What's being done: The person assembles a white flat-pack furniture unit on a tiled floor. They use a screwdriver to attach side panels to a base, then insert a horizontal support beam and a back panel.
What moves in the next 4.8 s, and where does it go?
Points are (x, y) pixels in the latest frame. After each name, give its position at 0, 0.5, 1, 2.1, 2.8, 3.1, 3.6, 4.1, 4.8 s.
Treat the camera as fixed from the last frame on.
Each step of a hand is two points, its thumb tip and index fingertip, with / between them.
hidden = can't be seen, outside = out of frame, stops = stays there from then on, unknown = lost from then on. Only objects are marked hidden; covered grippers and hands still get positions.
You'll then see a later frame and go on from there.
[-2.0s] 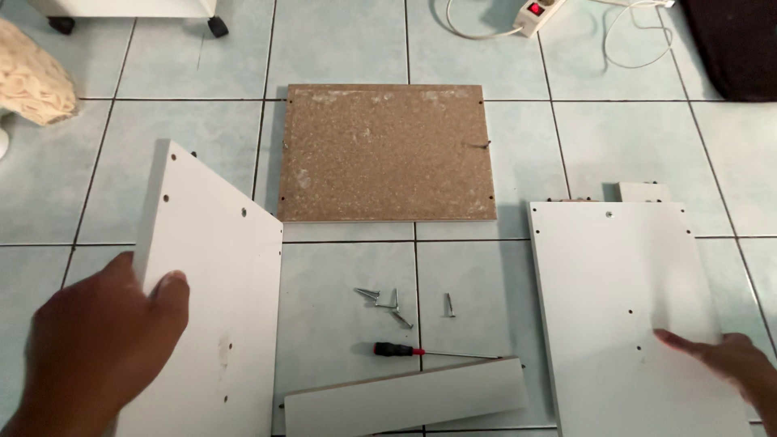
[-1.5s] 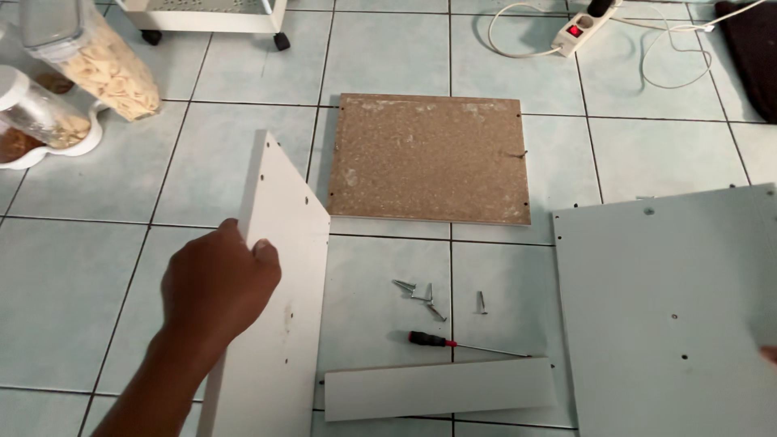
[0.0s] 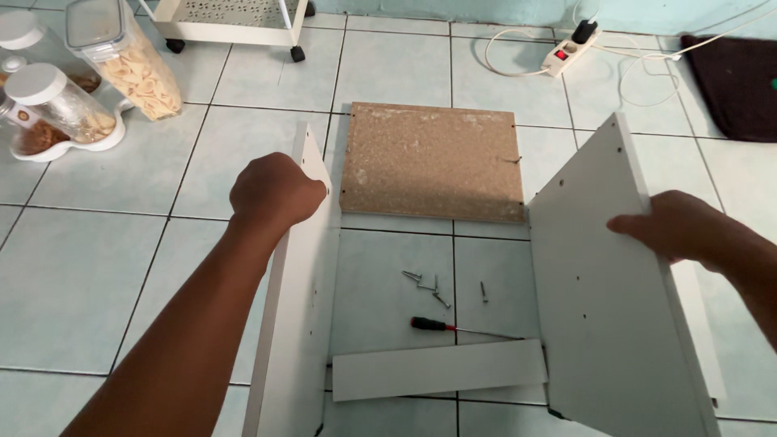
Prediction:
white side panel: (295, 291) (278, 297) (142, 230) (26, 221) (26, 231) (35, 339) (99, 376) (101, 344) (107, 332)
white side panel: (605, 291) (631, 287) (446, 182) (245, 188) (260, 192) (277, 215) (338, 271) (303, 226) (366, 230)
left hand: (311, 193)/(292, 197) (277, 182)/(259, 183) (79, 130)/(43, 144) (67, 312)/(27, 301) (57, 298)/(59, 317) outside (88, 276)/(76, 272) (84, 249)/(73, 248) (89, 311)/(57, 324)
right hand: (615, 226)/(644, 238) (642, 212)/(678, 226) (510, 107)/(545, 147) (310, 258)/(326, 270) (326, 248)/(346, 266) (364, 156)/(400, 182) (372, 192)/(398, 197) (324, 154)/(350, 159) (418, 189)/(438, 196)

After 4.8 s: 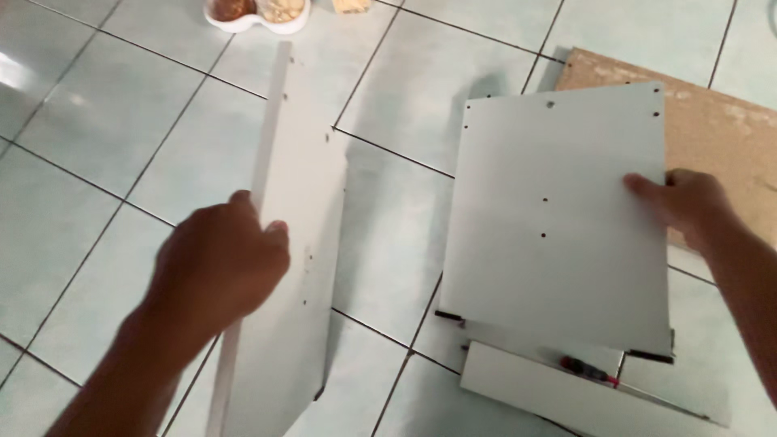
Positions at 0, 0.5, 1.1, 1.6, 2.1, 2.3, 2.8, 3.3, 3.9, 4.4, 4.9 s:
white side panel: (285, 255) (298, 252) (289, 260) (316, 302) (304, 304) (299, 305) (280, 317) (278, 314) (280, 325) (286, 326) (291, 329)
white side panel: (556, 216) (537, 215) (544, 231) stops
narrow white support beam: (589, 403) (589, 403) (589, 403) (591, 430) outside (575, 403) (512, 369) (504, 346) (477, 337) (477, 335) (485, 341)
left hand: (276, 230)/(243, 229) (275, 230)/(226, 227) (278, 244)/(247, 255) (309, 249)/(273, 239) (301, 252)/(271, 242) (296, 252)/(269, 246) (296, 260)/(280, 255) (290, 265)/(277, 262) (294, 270)/(277, 273) (294, 272)/(283, 274) (301, 269)/(286, 276)
right hand: (629, 179)/(649, 195) (615, 205)/(626, 204) (708, 363)/(705, 340) outside/(557, 379) outside/(569, 379) (547, 424)/(556, 351) (533, 402)/(519, 323) (483, 362)/(484, 292) (465, 358)/(465, 289) (466, 355)/(464, 287) (465, 358)/(466, 295)

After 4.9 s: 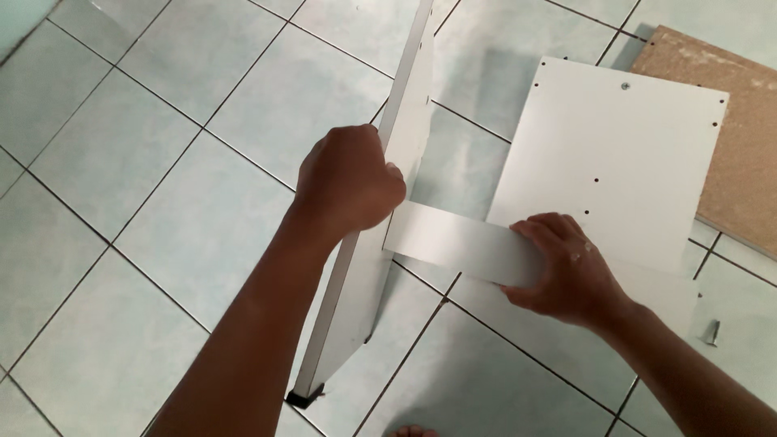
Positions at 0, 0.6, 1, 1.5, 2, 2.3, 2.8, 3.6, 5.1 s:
white side panel: (368, 225) (368, 225) (368, 208) (373, 206) (372, 207) (363, 203) (358, 207) (386, 210) (373, 194)
narrow white support beam: (534, 261) (532, 260) (528, 252) (529, 250) (524, 249) (526, 250) (523, 247) (563, 345) (570, 360)
left hand: (382, 174)/(368, 179) (380, 174)/(366, 171) (385, 173)/(351, 171) (401, 174)/(353, 81) (396, 165)/(371, 66) (385, 187)/(389, 87) (362, 167)/(383, 119) (372, 211)/(383, 180) (349, 189)/(360, 161)
right hand: (509, 286)/(517, 229) (507, 282)/(511, 227) (508, 275)/(510, 219) (507, 271)/(509, 218) (505, 272)/(507, 218) (506, 270)/(505, 223) (501, 273)/(500, 214) (552, 374)/(555, 297) (696, 313)/(737, 294)

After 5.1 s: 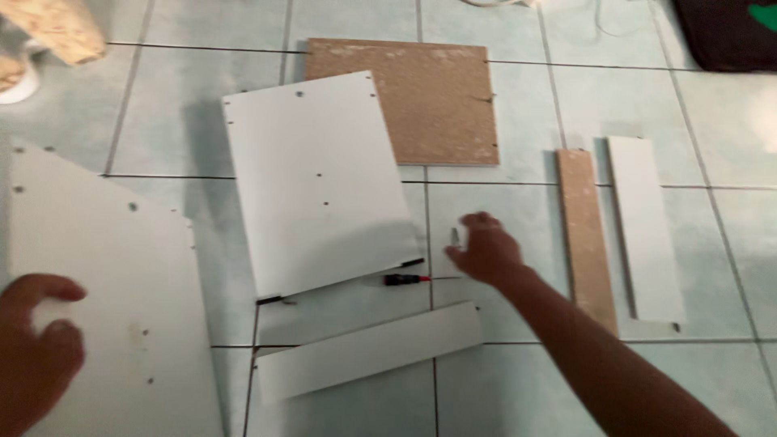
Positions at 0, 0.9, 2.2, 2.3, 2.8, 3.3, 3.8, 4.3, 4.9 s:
white side panel: (112, 322) (105, 324) (217, 275) (227, 262) (264, 163) (263, 149) (264, 125) (258, 123) (256, 119)
white side panel: (321, 183) (314, 170) (590, 238) (590, 228) (580, 146) (576, 131) (568, 109) (564, 102) (562, 101)
left hand: (67, 337)/(71, 298) (76, 300)/(84, 272) (206, 235)/(207, 206) (219, 220)/(221, 190) (272, 116)/(277, 88) (255, 123)/(229, 110) (256, 112)/(235, 107) (254, 118)/(224, 115) (250, 124)/(226, 115)
right hand: (446, 251)/(462, 223) (371, 155)/(383, 171) (636, 234)/(652, 273) (631, 220)/(646, 258) (607, 122)/(621, 153) (617, 151)/(640, 145) (603, 129)/(635, 127) (595, 130)/(626, 125) (579, 145)/(628, 130)

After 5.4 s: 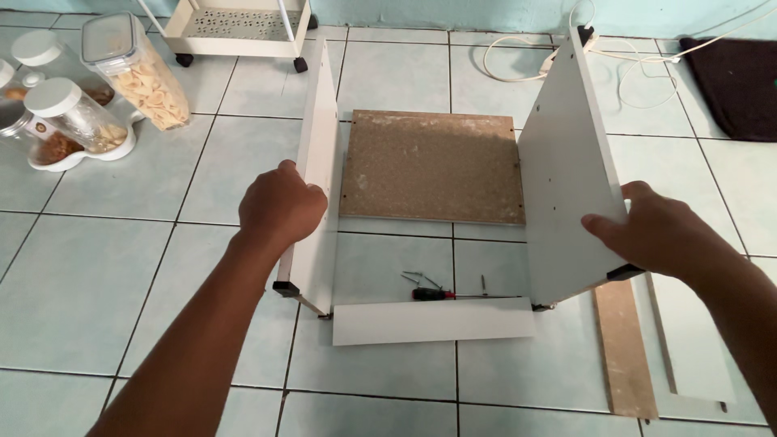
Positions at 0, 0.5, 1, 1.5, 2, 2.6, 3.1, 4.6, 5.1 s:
white side panel: (313, 188) (314, 171) (320, 156) (319, 160) (318, 146) (322, 145) (320, 145) (328, 150) (321, 171)
white side panel: (573, 182) (572, 169) (571, 154) (566, 151) (566, 141) (564, 142) (559, 141) (561, 133) (568, 154)
left hand: (308, 192)/(291, 185) (308, 169)/(297, 163) (314, 160)/(298, 156) (317, 161)/(298, 156) (318, 155)/(292, 151) (330, 143)/(302, 135) (331, 141)/(302, 132) (319, 143)/(297, 125) (311, 168)/(285, 166)
right hand: (590, 223)/(630, 203) (608, 197)/(633, 192) (605, 183)/(632, 183) (595, 184)/(616, 185) (592, 186)/(618, 186) (587, 184)/(623, 174) (577, 178)/(620, 159) (578, 190)/(601, 176) (601, 212)/(623, 204)

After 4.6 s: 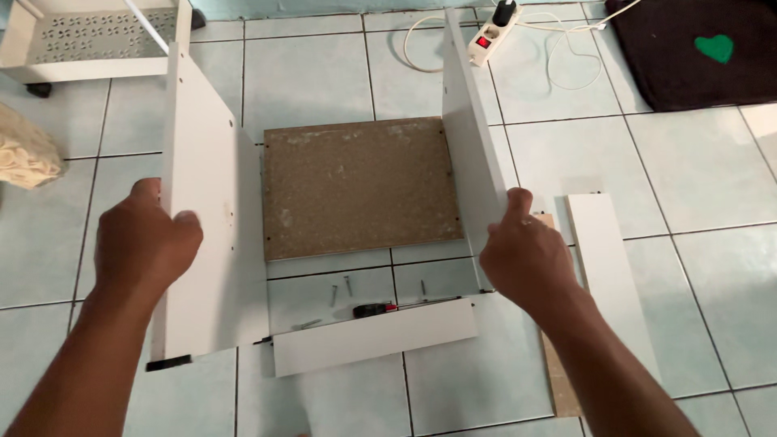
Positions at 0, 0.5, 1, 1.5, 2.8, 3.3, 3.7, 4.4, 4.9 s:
white side panel: (211, 216) (209, 243) (201, 256) (199, 257) (199, 249) (195, 255) (189, 254) stops
white side panel: (476, 164) (486, 188) (489, 205) (487, 208) (552, 241) (528, 242) stops
narrow white support beam: (376, 337) (376, 337) (376, 337) (376, 337) (376, 337) (367, 348) (388, 342) (336, 258) (338, 252)
left hand: (193, 216)/(163, 192) (190, 248)/(159, 247) (197, 254)/(160, 247) (201, 256)/(156, 233) (185, 250)/(168, 258) (187, 255)/(169, 259) (185, 253)/(171, 260) (184, 254)/(178, 265) (187, 255)/(180, 265)
right hand: (499, 230)/(523, 206) (523, 255)/(546, 236) (511, 254)/(548, 221) (511, 249)/(553, 212) (610, 276)/(626, 278) (411, 372)/(386, 323) (423, 377)/(405, 324) (382, 291)/(371, 238) (385, 284)/(366, 231)

